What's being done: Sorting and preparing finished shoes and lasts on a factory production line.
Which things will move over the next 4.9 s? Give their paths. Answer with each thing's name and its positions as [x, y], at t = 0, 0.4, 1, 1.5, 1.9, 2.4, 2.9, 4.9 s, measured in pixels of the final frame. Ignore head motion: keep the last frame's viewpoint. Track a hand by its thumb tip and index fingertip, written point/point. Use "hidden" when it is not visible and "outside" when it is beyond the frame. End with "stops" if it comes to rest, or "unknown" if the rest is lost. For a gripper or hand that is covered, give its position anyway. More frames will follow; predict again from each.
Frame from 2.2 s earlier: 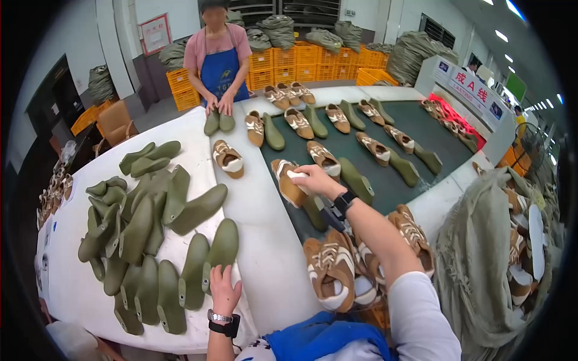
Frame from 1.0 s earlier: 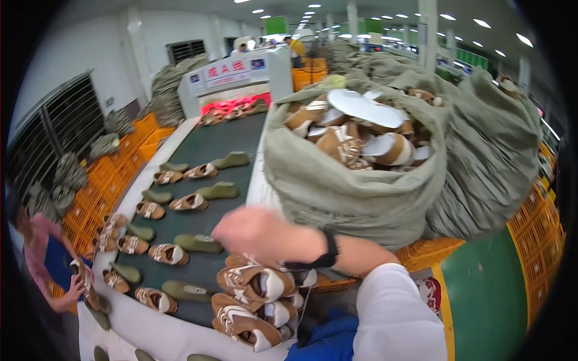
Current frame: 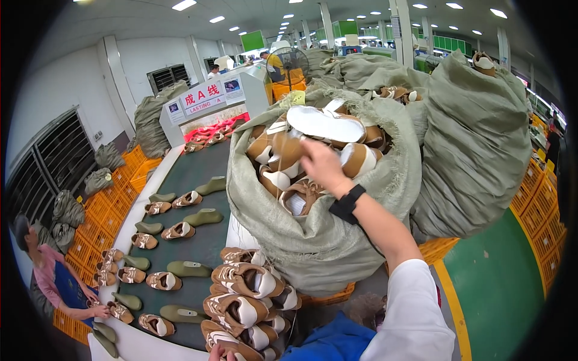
brown and white sneaker: [287, 153] [292, 166] [160, 337] [164, 358] outside outside outside hidden
green woven sack of shoes: [323, 199] [323, 199] [323, 199] [323, 199] [323, 199] [323, 199] [323, 199] [322, 158]
left hand: [232, 354]/[219, 345] [236, 340]/[213, 327] outside/[176, 359] outside outside outside [283, 320]/[284, 296] [244, 124]/[250, 110]
right hand: [301, 160]/[302, 139] [341, 130]/[329, 127] [203, 296]/[192, 290] outside/[180, 345] [238, 354]/[225, 347] [264, 350]/[254, 350] [372, 299]/[361, 302] [366, 90]/[378, 83]

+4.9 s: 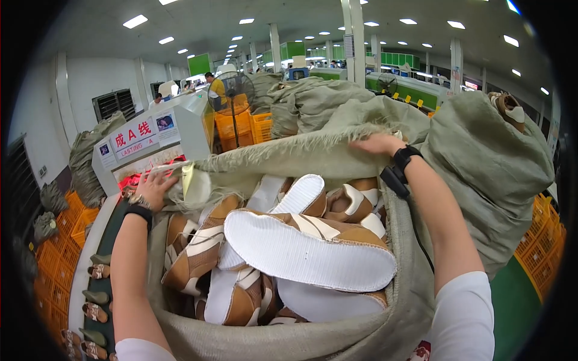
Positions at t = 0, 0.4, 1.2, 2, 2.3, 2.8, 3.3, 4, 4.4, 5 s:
green woven sack of shoes: [284, 248] [292, 260] [284, 261] [279, 256] [278, 259] [280, 275] [287, 292] [297, 304] [295, 313] [296, 304]
left hand: [167, 202]/[174, 179] [190, 225]/[195, 226] [194, 236]/[198, 235] [189, 252]/[193, 249] [188, 257]/[193, 252] [179, 287]/[183, 279] unknown
right hand: [349, 144]/[363, 129] [353, 191]/[355, 198] [309, 175]/[308, 178] [279, 165]/[282, 172] [280, 170]/[291, 176] [324, 183]/[321, 190] [418, 277]/[407, 258] [390, 348]/[383, 349] outside/[394, 359] outside

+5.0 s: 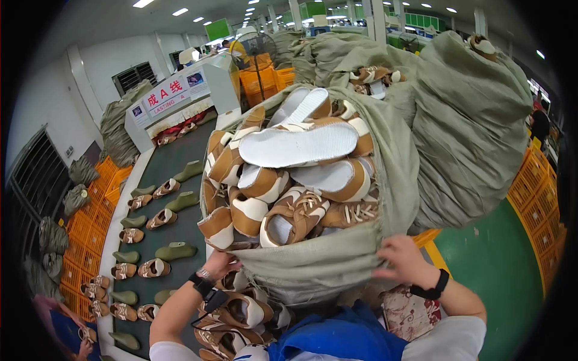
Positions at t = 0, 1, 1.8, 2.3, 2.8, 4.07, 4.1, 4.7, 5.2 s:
green woven sack of shoes: [305, 194] [319, 189] [318, 185] [314, 181] [311, 184] [312, 193] [311, 193] [316, 190] [315, 187]
left hand: [233, 251]/[235, 243] [399, 245]/[398, 237] [399, 244]/[400, 242] [406, 234]/[408, 226] [402, 249]/[403, 243] [394, 263]/[391, 261] [393, 264]/[390, 261] [389, 279]/[384, 277] [405, 257]/[399, 256]
right hand: [378, 267]/[386, 259] [408, 219]/[417, 197] [399, 138]/[402, 116] [395, 120]/[388, 119] [408, 155]/[400, 151] [413, 184]/[410, 170] [420, 177]/[418, 161] [390, 148]/[385, 122] [397, 136]/[393, 135]

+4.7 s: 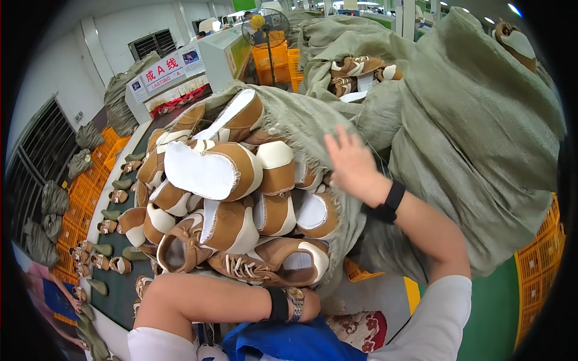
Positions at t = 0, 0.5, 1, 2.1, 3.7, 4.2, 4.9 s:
green woven sack of shoes: [253, 199] [255, 194] [260, 201] [260, 193] [194, 208] stops
brown and white sneaker: [185, 244] [185, 244] [185, 244] [185, 244] [185, 244] [144, 287] [118, 333]
left hand: [305, 312]/[302, 307] [319, 302]/[316, 297] [228, 112]/[246, 110] [251, 103]/[248, 110] [202, 349]/[201, 335] [167, 352]/[151, 336] [138, 350]/[124, 348]
right hand: [336, 171]/[335, 135] [365, 150]/[361, 148] [356, 151]/[351, 147] [338, 152]/[328, 154] [190, 272]/[190, 256] [158, 306]/[161, 300] [150, 303]/[143, 299]

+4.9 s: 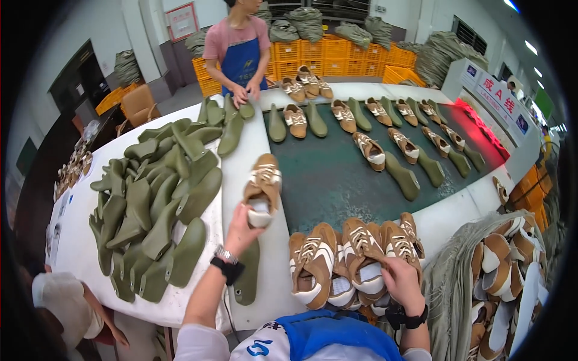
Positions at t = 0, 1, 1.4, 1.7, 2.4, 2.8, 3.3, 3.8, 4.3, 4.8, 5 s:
green plastic shoe last: [247, 273] [241, 269] [247, 252] [312, 181] [363, 187] [365, 187] [381, 180] stops
green plastic shoe last: [187, 253] [187, 253] [187, 253] [187, 250] [292, 180] [307, 190] [314, 190] stops
brown and white sneaker: [263, 188] [232, 167] stops
brown and white sneaker: [312, 264] [312, 264] [312, 264] [312, 264] [312, 264] [312, 264] [312, 264] [312, 255] [282, 218] [283, 171] [286, 168]
brown and white sneaker: [400, 248] [400, 248] [400, 248] [400, 248] [400, 248] [400, 248] [400, 248] [408, 244] [403, 199] [356, 166] [352, 162]
left hand: [258, 227]/[248, 207] [243, 290]/[234, 273] [253, 282]/[237, 255] [182, 274]/[165, 260] [283, 190]/[274, 193] [309, 209]/[298, 214] [296, 240]/[294, 233] [314, 293]/[313, 268] [251, 238]/[257, 225] [287, 190]/[284, 181] [293, 191]/[292, 182]
right hand: [383, 271]/[383, 259] [270, 291]/[272, 268] [256, 247]/[258, 246] [322, 176]/[313, 185] [375, 197]/[377, 188] [371, 200]/[374, 187] [405, 208]/[406, 198] [421, 267]/[433, 251] [443, 218]/[433, 215] [365, 169]/[364, 166] [358, 175]/[357, 169]

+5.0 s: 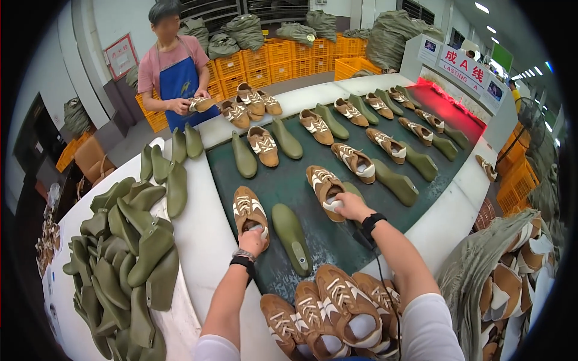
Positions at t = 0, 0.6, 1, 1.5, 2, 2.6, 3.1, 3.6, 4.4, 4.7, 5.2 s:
green plastic shoe last: [293, 238] [293, 238] [295, 234] [317, 243] stops
brown and white sneaker: [250, 217] [242, 226] [249, 226] [266, 226] stops
brown and white sneaker: [327, 191] [321, 183] [336, 183] stops
brown and white sneaker: hidden hidden hidden hidden hidden hidden outside outside [300, 341] [322, 353] [323, 352]
brown and white sneaker: hidden hidden hidden hidden [506, 295] [506, 295] [506, 295] [506, 295] [506, 295] [493, 295] [491, 320]
left hand: [264, 242]/[261, 232] [262, 249]/[254, 241] [262, 249]/[259, 238] [267, 295]/[264, 280] [313, 357]/[312, 346] outside outside outside outside/[311, 353] outside outside
right hand: [336, 210]/[334, 201] [327, 215]/[320, 196] [310, 262]/[295, 240] [377, 277]/[370, 253] outside/[467, 359] unknown

